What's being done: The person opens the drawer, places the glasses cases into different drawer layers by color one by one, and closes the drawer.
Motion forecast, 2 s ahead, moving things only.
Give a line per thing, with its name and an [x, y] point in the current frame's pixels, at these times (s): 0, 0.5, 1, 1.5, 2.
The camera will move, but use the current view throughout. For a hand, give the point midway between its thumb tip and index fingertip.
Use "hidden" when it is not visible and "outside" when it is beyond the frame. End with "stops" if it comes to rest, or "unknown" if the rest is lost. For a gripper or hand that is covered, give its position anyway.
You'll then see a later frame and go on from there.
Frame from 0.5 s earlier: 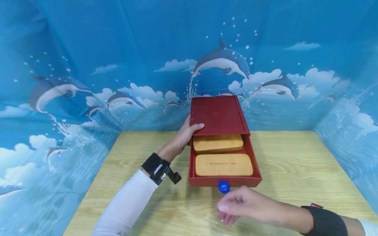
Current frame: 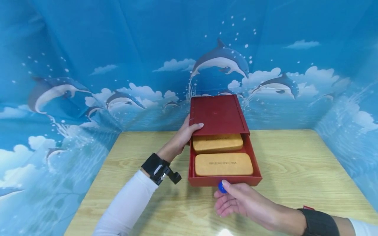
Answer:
red drawer with blue knob: [224, 178] [223, 167] [221, 167] [221, 165] [219, 148]
right hand: [219, 191] [219, 179] [217, 180] [216, 176] [214, 158]

